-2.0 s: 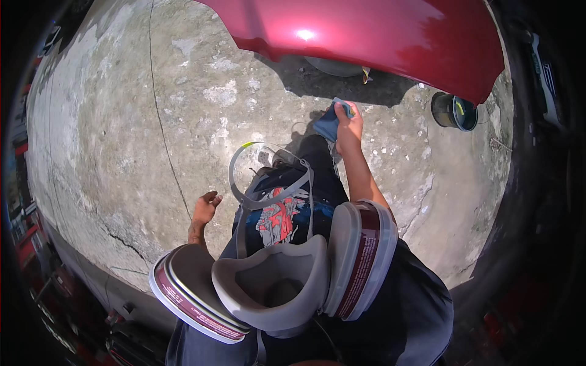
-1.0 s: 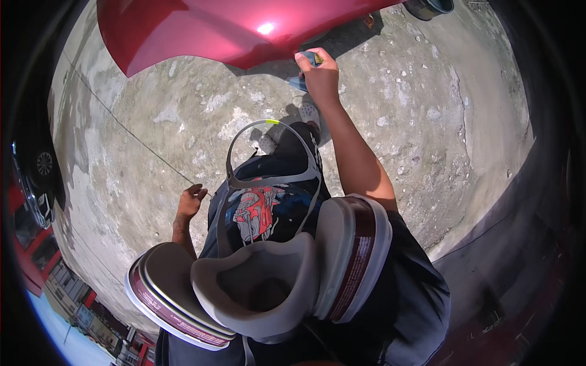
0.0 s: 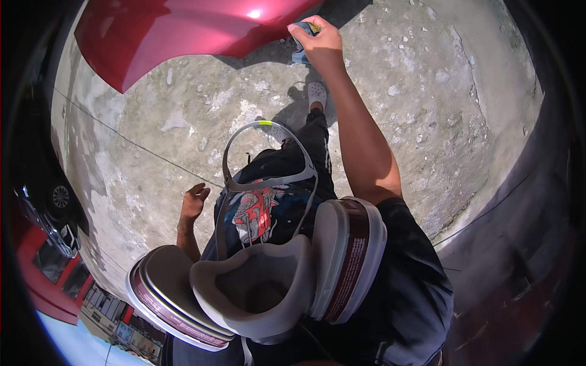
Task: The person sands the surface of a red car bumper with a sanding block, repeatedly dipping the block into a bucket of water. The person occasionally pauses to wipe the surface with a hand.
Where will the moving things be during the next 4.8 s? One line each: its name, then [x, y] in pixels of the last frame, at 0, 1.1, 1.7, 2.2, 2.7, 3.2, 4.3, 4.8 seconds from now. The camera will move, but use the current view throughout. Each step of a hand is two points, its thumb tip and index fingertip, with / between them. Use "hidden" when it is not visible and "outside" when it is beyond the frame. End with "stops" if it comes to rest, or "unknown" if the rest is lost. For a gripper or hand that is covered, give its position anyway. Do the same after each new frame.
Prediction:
blue-gray sandpaper wrapped around a sanding block: [304, 39] [277, 50] [248, 66] [257, 58] [267, 53] [271, 51] [287, 48] [270, 54]
left hand: [207, 189]/[202, 183] [191, 197]/[188, 191] [192, 195]/[189, 189] [193, 200]/[188, 194] [193, 199]/[189, 193] [192, 198]/[188, 192] [196, 194]/[192, 188] [198, 195]/[195, 189]
right hand: [296, 28]/[304, 31] [285, 34]/[289, 37] [244, 49]/[250, 54] [250, 45]/[254, 50] [257, 37]/[264, 43] [268, 36]/[274, 40] [287, 31]/[290, 35] [271, 35]/[275, 41]

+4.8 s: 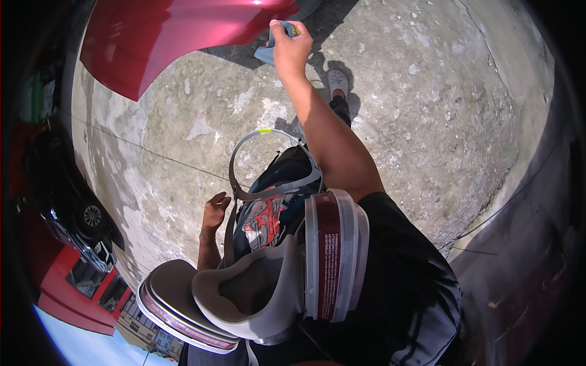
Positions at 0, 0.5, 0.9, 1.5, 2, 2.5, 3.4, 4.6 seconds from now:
blue-gray sandpaper wrapped around a sanding block: [277, 39] [268, 48] [265, 50] [260, 58] [277, 38] [290, 30] [288, 32] [301, 29]
right hand: [274, 21]/[279, 26] [261, 34]/[264, 38] [257, 35]/[261, 38] [249, 49]/[254, 50] [268, 26]/[275, 28] [290, 13]/[293, 17] [291, 12]/[294, 17] [290, 9]/[301, 11]

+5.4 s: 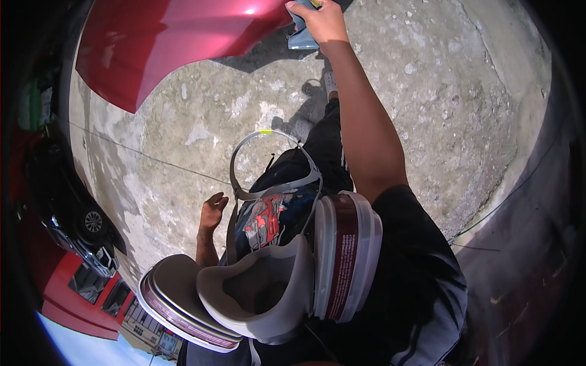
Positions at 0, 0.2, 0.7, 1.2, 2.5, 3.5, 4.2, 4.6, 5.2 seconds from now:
blue-gray sandpaper wrapped around a sanding block: [302, 25] [305, 30] [307, 28] [304, 23] [294, 41] [258, 73] [299, 40] [301, 34] [299, 27]
left hand: [226, 199]/[222, 195] [227, 200]/[223, 195] [228, 197]/[223, 192] [229, 196]/[225, 191] [227, 198]/[223, 193] [229, 203]/[226, 199] [228, 201]/[224, 197] [229, 196]/[224, 191] [228, 188]/[223, 182]
right hand: [291, 6]/[299, 10] [290, 11]/[297, 15] [286, 8]/[296, 13] [289, 6]/[297, 10] [283, 25]/[293, 28] [250, 59]/[259, 59] [297, 22]/[302, 25] [288, 17]/[299, 16] [281, 13]/[292, 9]

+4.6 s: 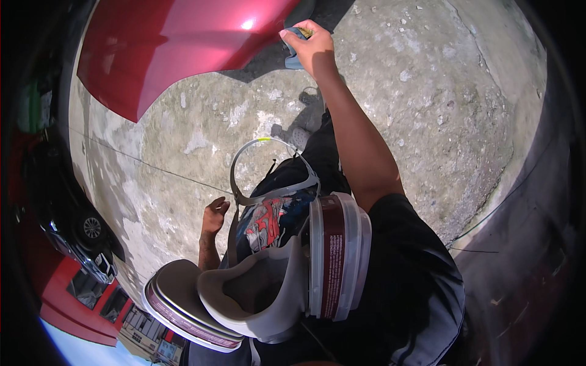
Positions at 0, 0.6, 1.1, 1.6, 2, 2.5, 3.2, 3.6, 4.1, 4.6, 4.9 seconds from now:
blue-gray sandpaper wrapped around a sanding block: [295, 46] [293, 39] [294, 33] [290, 28] [325, 77] [382, 160] [386, 170] [380, 184] [368, 141] [283, 59] [272, 65]
left hand: [228, 204]/[223, 199] [226, 196]/[222, 190] [226, 194]/[221, 188] [226, 188]/[222, 181] [231, 99]/[232, 93] [325, 31]/[346, 18] [280, 79]/[294, 66] [234, 143]/[238, 125] [262, 152]/[260, 144] [255, 129]/[251, 124] [237, 166]/[236, 159]
right hand: [282, 29]/[292, 28] [275, 26]/[286, 22] [282, 17]/[289, 18] [273, 26]/[284, 21] [313, 67]/[319, 66] [386, 141]/[385, 145] [394, 152]/[392, 156] [386, 168]/[385, 172] [367, 129]/[370, 132] [279, 43]/[281, 44] [263, 50]/[266, 52]

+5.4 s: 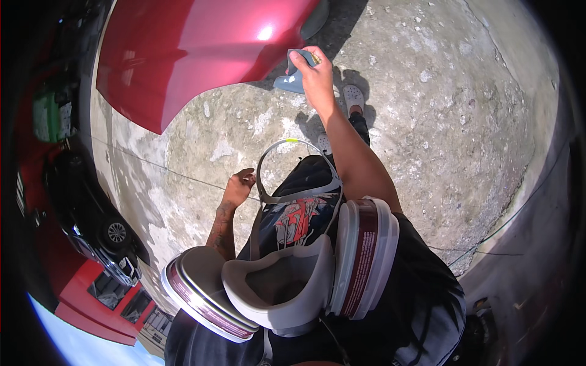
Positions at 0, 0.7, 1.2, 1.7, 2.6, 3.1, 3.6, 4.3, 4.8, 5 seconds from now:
blue-gray sandpaper wrapped around a sanding block: [294, 72] [300, 67] [302, 66] [316, 56] [276, 95] [399, 143] [412, 194] [475, 100] [473, 133] [472, 127]
left hand: [254, 176]/[252, 169] [252, 176]/[252, 167] [251, 182]/[250, 173] [251, 182]/[250, 173] [235, 122]/[237, 109] [322, 64]/[331, 55] [268, 162]/[266, 155] [421, 54]/[416, 55] outside outside
right hand: [292, 54]/[294, 56] [309, 42]/[305, 47] [304, 42]/[303, 46] [298, 35]/[303, 37] [264, 83]/[266, 82] [405, 129]/[403, 129] [418, 191]/[421, 186] [477, 96]/[477, 91] [474, 123]/[476, 121] [473, 121]/[475, 117]

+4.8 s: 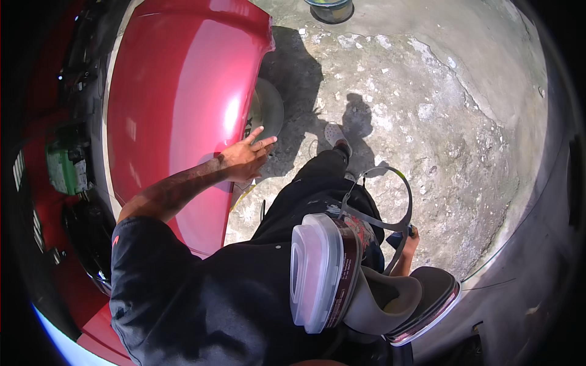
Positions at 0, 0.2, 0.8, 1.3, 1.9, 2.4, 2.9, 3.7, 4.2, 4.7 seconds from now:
blue-gray sandpaper wrapped around a sanding block: [399, 238] [395, 238] [397, 225] [415, 217] [463, 95] [453, 111] [452, 93] [450, 75] [436, 80] [361, 116]
left hand: [259, 177]/[264, 158] [275, 145]/[285, 123] [308, 85]/[317, 69] outside [279, 71]/[261, 23] [325, 91]/[328, 99] [274, 69]/[296, 74] [249, 157]/[266, 153] [254, 215]/[259, 207] [312, 122]/[314, 119]
right hand: [403, 228]/[406, 225] [398, 231]/[401, 225] [400, 221]/[405, 215] [415, 211]/[419, 206] [463, 88]/[461, 85] [451, 105]/[448, 100] [449, 87]/[446, 83] [443, 75]/[440, 71] [422, 68]/[423, 70] [353, 105]/[355, 105]

